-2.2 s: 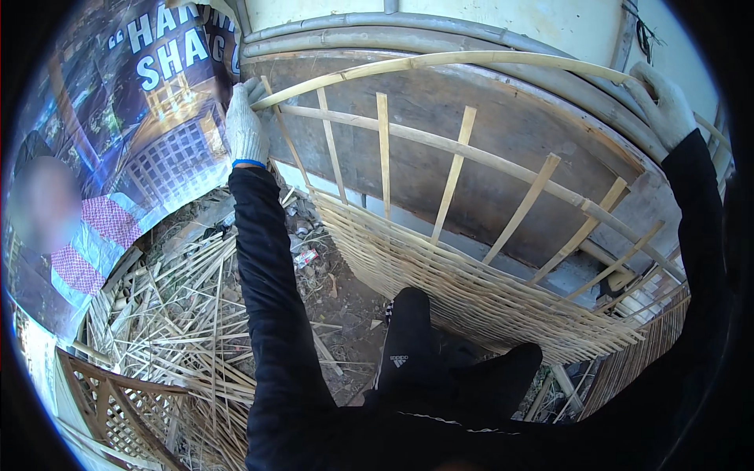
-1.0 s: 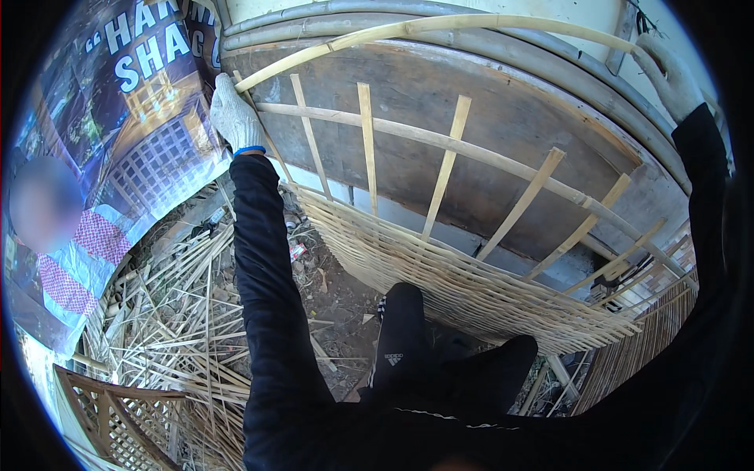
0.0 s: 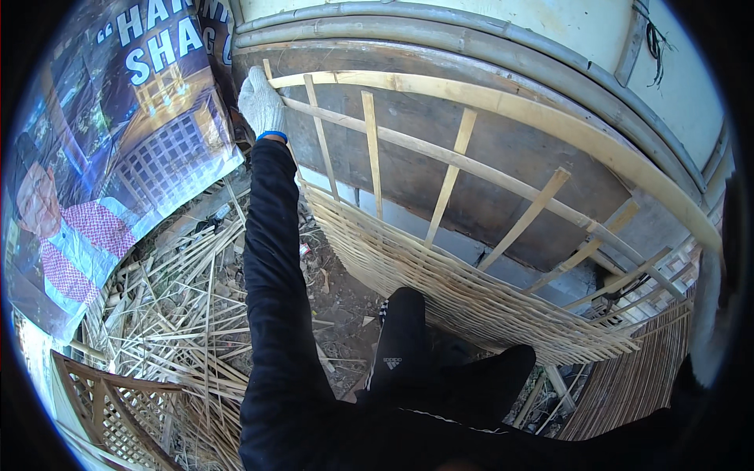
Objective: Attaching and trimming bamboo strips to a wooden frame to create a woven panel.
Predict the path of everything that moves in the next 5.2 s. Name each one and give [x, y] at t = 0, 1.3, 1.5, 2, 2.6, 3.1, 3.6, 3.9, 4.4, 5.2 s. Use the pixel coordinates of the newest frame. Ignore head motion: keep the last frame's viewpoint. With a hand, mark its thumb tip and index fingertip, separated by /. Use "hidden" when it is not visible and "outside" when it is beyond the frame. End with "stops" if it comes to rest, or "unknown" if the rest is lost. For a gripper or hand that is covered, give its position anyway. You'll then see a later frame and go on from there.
long pale bamboo strip: [542, 117] [538, 118] [541, 110] [538, 106] [551, 112] [545, 106] [539, 119] [546, 113] [546, 101] [561, 109]
woven bamboo panel: [459, 288] [457, 307] [457, 306] [457, 307] [466, 308] [470, 311] [477, 307] [480, 297] [478, 281] [490, 276]
left hand: [252, 68]/[266, 78] [210, 103]/[232, 100] [206, 106]/[229, 104] [206, 106]/[222, 102] [430, 122]/[472, 135] [448, 130]/[464, 151] [431, 121]/[458, 145] [424, 108]/[459, 130] [393, 73]/[381, 60] [405, 48]/[401, 45]
right hand: [685, 270]/[685, 248] [665, 166]/[660, 149] [653, 148]/[648, 130] [644, 141]/[640, 125] [668, 176]/[665, 156] [657, 154]/[654, 137] [637, 162]/[635, 148] [651, 178]/[648, 166] [651, 167]/[646, 151] [666, 200]/[664, 180]

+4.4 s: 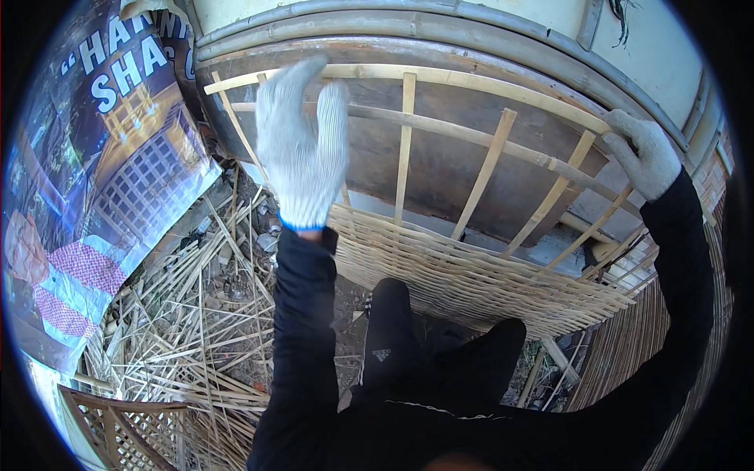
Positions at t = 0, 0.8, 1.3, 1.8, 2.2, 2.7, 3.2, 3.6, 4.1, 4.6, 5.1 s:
long pale bamboo strip: [501, 88] [510, 97] [516, 114] [521, 135] [516, 147] [506, 146] [499, 138] [508, 119] [517, 108] stops
woven bamboo panel: [445, 266] [456, 260] [458, 268] [464, 279] [471, 287] [473, 289] [473, 286] [472, 278] [472, 270] stops
left hand: [346, 83]/[335, 71] [358, 55]/[355, 51] [372, 64]/[371, 57] [371, 78]/[365, 78] [332, 103]/[327, 115] [306, 114]/[305, 125] [312, 107]/[309, 118] [359, 69]/[354, 69] [376, 61]/[371, 53] stops
right hand: [613, 141]/[606, 126] [626, 171]/[623, 152] [635, 210]/[633, 192] [621, 202]/[621, 180] [614, 194]/[613, 163] [614, 171]/[601, 149] [606, 168]/[593, 146] [615, 181]/[605, 157] [638, 201]/[627, 193] [641, 186]/[641, 161] [631, 201]/[640, 166]

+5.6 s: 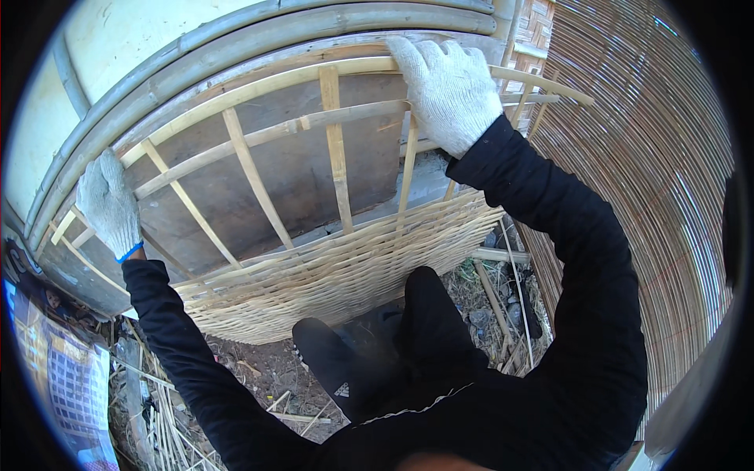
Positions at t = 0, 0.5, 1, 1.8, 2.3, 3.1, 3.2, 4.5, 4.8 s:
long pale bamboo strip: [229, 100] [225, 107] [227, 100] [227, 104] [205, 116] [209, 125] [209, 125] [206, 112] [202, 120]
woven bamboo panel: [304, 273] [306, 271] [312, 264] [329, 252] [322, 266] [335, 251] [335, 252] [321, 275] [317, 273]
left hand: [109, 157]/[108, 156] [106, 160]/[106, 158] [102, 163]/[104, 165] [89, 186]/[94, 198] [296, 61]/[281, 19] [438, 61]/[413, 56] [436, 61]/[411, 56] [430, 53]/[390, 54] [429, 54]/[391, 50]
right hand: [415, 87]/[394, 38] [389, 80]/[383, 47] [458, 60]/[445, 30] [468, 66]/[440, 48] [477, 53]/[466, 43] [490, 44]/[492, 36] [490, 44]/[491, 36] [513, 55]/[516, 52] [512, 57]/[506, 46]

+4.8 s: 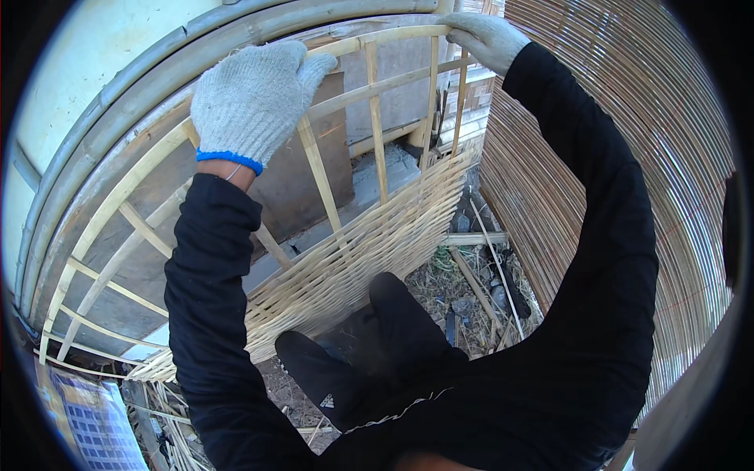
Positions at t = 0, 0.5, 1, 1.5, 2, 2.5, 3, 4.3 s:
long pale bamboo strip: [123, 194] [123, 193] [121, 196] [121, 200] [118, 203] [118, 206] [117, 211] [125, 199]
left hand: [329, 61]/[291, 64] [329, 64]/[293, 63] [326, 62]/[285, 72] [328, 64]/[285, 79] [334, 64]/[287, 82] [333, 65]/[290, 82] [331, 66]/[293, 78] [331, 70]/[299, 76]
right hand: [452, 35]/[445, 23] [431, 54]/[428, 49] [447, 62]/[439, 64] [484, 37]/[475, 36] [472, 30]/[461, 19] [477, 24]/[463, 20] [481, 28]/[465, 24] [378, 33]/[375, 35]

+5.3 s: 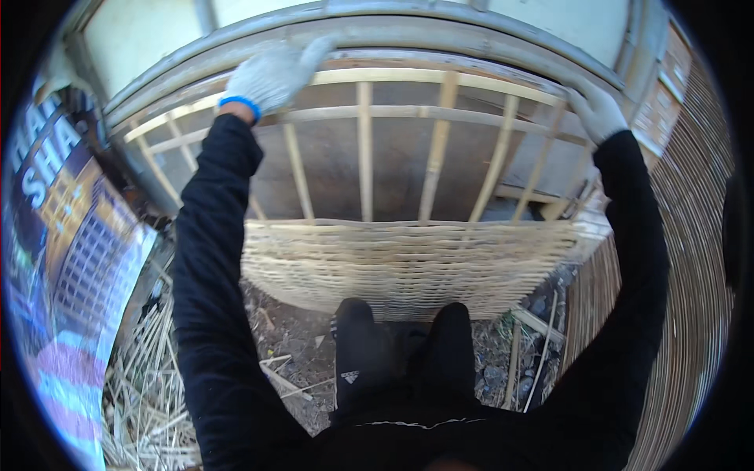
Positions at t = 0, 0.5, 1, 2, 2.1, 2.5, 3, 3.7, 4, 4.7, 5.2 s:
dark-bladed machete: [465, 393] [465, 393] [465, 393] [465, 393] [465, 393] [465, 393] [465, 393] [450, 408] [448, 397] hidden hidden
left hand: [325, 56]/[309, 55] [325, 55]/[305, 68] [331, 49]/[316, 62] [284, 83]/[276, 53] [280, 78]/[273, 51] [304, 207]/[291, 177] [329, 375]/[316, 352] [308, 389]/[292, 371] [312, 394]/[298, 375] [334, 390]/[334, 371] [355, 377]/[356, 358]
right hand: [570, 84]/[563, 76] [442, 62]/[450, 69] [450, 53]/[451, 64] [427, 348]/[442, 332] [447, 382]/[459, 373] [466, 416]/[465, 418] [415, 414]/[416, 416] [426, 421]/[434, 429] [422, 402]/[433, 404] [423, 376]/[435, 374] [433, 378]/[446, 375]

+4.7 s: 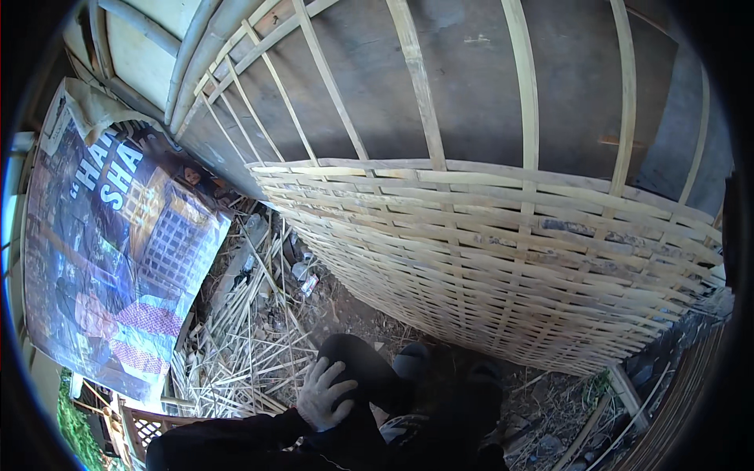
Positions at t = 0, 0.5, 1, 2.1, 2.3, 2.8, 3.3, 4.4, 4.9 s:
long greyish bamboo strip: [303, 15] [303, 15] [303, 15] [296, 26] [295, 25] [303, 29] [311, 40] [326, 73] [338, 78]
dark-bladed machete: hidden hidden [580, 403] outside outside outside [539, 9] [522, 93] [574, 41]
left hand: [350, 405]/[355, 384] [374, 400]/[382, 378] [316, 78]/[296, 51] [292, 30]/[286, 39] [289, 29]/[283, 39] [293, 31]/[292, 40] [297, 38]/[299, 45] [309, 66]/[312, 70] [323, 75]/[321, 78]
right hand: [500, 404]/[515, 403] [509, 409]/[525, 409] [550, 422]/[568, 417] unknown

